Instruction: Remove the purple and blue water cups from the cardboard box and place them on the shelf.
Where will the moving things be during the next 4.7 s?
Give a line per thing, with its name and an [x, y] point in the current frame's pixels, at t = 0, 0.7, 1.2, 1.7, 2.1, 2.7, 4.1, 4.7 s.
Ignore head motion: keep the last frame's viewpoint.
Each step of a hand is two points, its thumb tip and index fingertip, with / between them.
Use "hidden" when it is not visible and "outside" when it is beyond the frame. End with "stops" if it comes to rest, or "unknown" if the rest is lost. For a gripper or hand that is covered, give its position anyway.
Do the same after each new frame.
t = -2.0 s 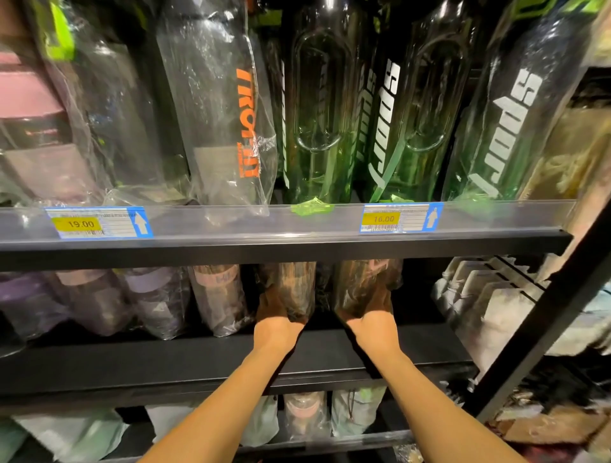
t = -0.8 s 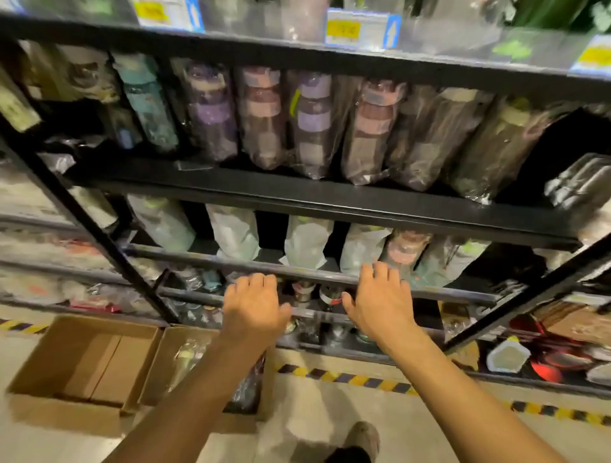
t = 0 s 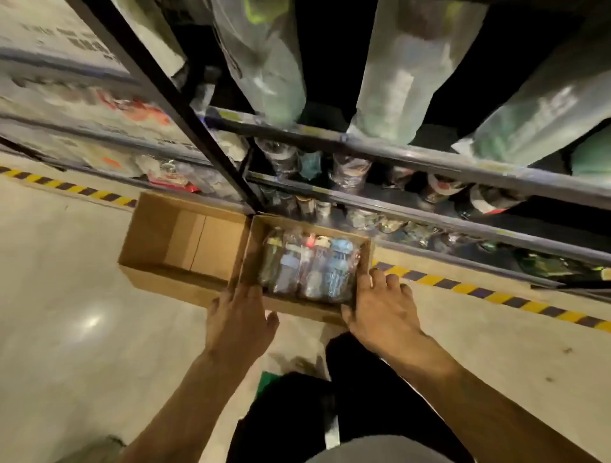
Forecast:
purple bottle with cream collar and strap: [288, 267] [288, 267] [287, 257] [270, 242] [213, 225] hidden hidden outside
light blue bottle with white lettering: [338, 269] [338, 269] [334, 271] [337, 260] [346, 235] hidden outside outside
left hand: [282, 308]/[267, 287] [298, 280]/[279, 267] [295, 277]/[282, 269] [284, 272]/[278, 256] [264, 268]/[253, 237] unknown
right hand: [342, 301]/[362, 277] [322, 274]/[347, 270] [321, 275]/[332, 278] [323, 272]/[333, 265] [314, 265]/[343, 236] unknown

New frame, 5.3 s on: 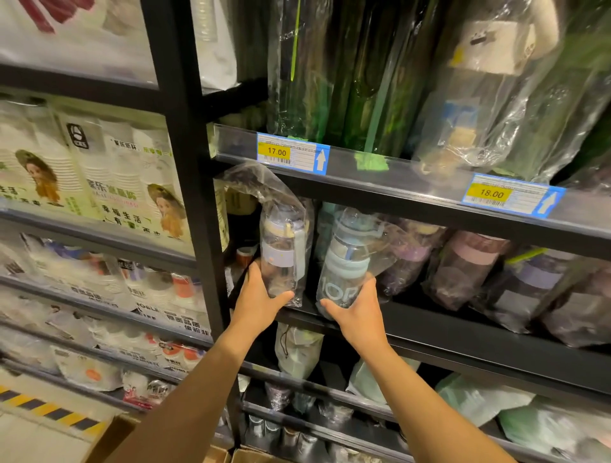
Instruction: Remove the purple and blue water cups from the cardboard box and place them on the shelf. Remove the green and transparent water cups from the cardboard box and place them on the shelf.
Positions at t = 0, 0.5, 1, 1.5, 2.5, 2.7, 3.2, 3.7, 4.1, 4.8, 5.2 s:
light blue bottle with white lettering: [346, 262] [345, 258] [361, 262] stops
lime green bottle with pink loop: hidden hidden hidden outside outside outside outside outside outside outside [389, 415]
left hand: [293, 293]/[266, 264] [295, 290]/[265, 263] [288, 291]/[254, 259] [291, 408]/[273, 380] outside outside outside outside outside outside outside/[371, 384]
right hand: [320, 302]/[351, 274] [320, 297]/[349, 279] [326, 300]/[367, 275] [344, 410]/[366, 371] outside outside outside outside outside outside outside/[486, 416]

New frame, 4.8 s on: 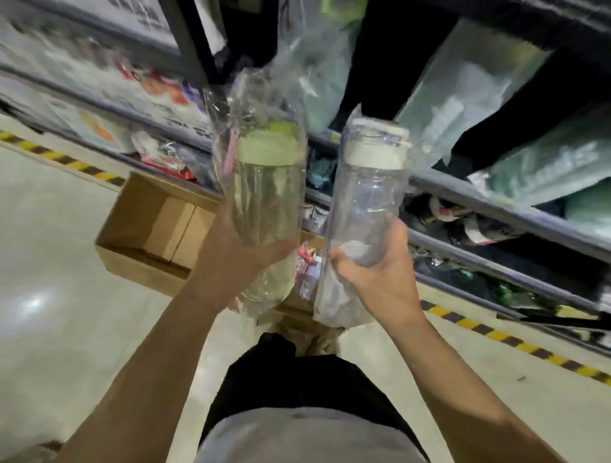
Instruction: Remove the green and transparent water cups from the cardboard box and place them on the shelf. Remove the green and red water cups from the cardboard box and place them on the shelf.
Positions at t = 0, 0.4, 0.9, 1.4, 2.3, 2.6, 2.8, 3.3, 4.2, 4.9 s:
lime green bottle with pink loop: [268, 210] outside hidden outside outside outside outside outside stops
clear bottle with white lid: [363, 220] outside hidden outside outside outside outside outside stops
left hand: [301, 241]/[261, 196] outside unknown
right hand: [329, 252]/[361, 214] outside unknown

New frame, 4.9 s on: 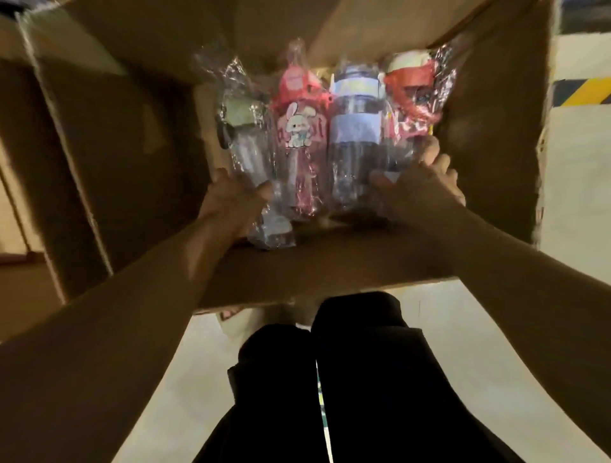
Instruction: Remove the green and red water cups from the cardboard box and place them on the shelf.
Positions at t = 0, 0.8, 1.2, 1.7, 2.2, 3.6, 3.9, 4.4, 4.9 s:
clear bottle with olive green lid: [253, 164] [203, 175] hidden hidden hidden hidden hidden hidden hidden
clear bottle with red lid and handle: [409, 129] [459, 136] hidden hidden hidden hidden hidden hidden hidden
left hand: [274, 182]/[234, 176] [258, 167]/[214, 176] unknown
right hand: [371, 170]/[428, 140] [413, 150]/[433, 149] unknown

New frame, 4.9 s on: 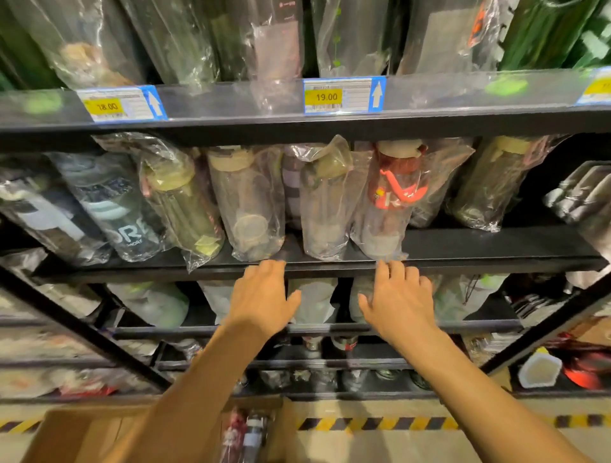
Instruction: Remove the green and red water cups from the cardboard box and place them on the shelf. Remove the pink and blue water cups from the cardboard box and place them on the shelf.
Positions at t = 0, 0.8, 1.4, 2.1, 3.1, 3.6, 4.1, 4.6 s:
pink bottle with bunny picture: [232, 437] [232, 437] [232, 437] [223, 446] [120, 406] [142, 366] [438, 342] [510, 232]
clear bottle with periwinkle band and lid: [253, 437] [253, 437] [253, 437] [249, 449] [212, 434] [292, 454] outside outside
left hand: [299, 283]/[281, 256] outside/[109, 451] [219, 462]/[209, 453] [231, 448]/[225, 445] [128, 424]/[134, 390] [135, 423]/[154, 325] [478, 417]/[432, 283] [540, 254]/[498, 197]
right hand: [357, 292]/[380, 265] outside/[170, 449] [222, 458]/[243, 444] [238, 449]/[256, 451] [182, 439]/[226, 421] outside/[313, 420] outside [604, 278]/outside

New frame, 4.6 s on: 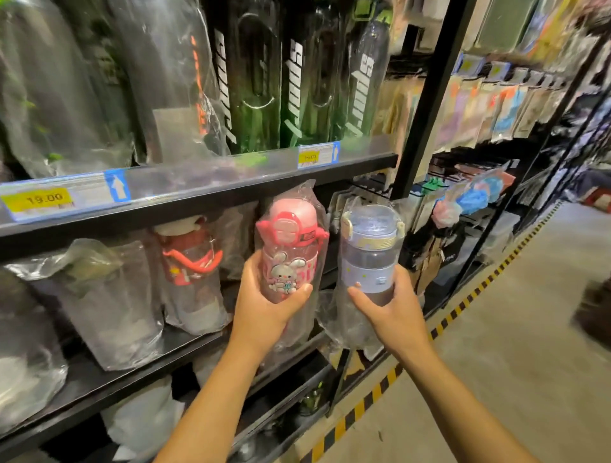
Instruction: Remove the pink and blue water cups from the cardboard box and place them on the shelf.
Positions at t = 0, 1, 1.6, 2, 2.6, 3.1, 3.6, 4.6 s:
clear bottle with red lid and handle: [191, 275] [191, 275] [191, 275] [191, 275] [191, 275] [196, 274] [211, 268] [215, 264]
pink bottle with bunny picture: [288, 275] [282, 240] [278, 242] stops
clear bottle with periwinkle band and lid: [367, 277] [334, 221] [329, 226] stops
left hand: [311, 286]/[273, 248] [292, 250]/[264, 254] [289, 264]/[267, 259] [291, 266]/[261, 259] [231, 294]/[181, 295] [221, 291]/[174, 289] [233, 287]/[194, 279] [154, 318]/[73, 326]
right hand: [350, 287]/[371, 260] [323, 235]/[332, 217] [320, 252]/[328, 221] [320, 254]/[331, 222] [290, 273]/[303, 239] [266, 270]/[285, 242] [268, 272]/[280, 246] [205, 303]/[230, 259]

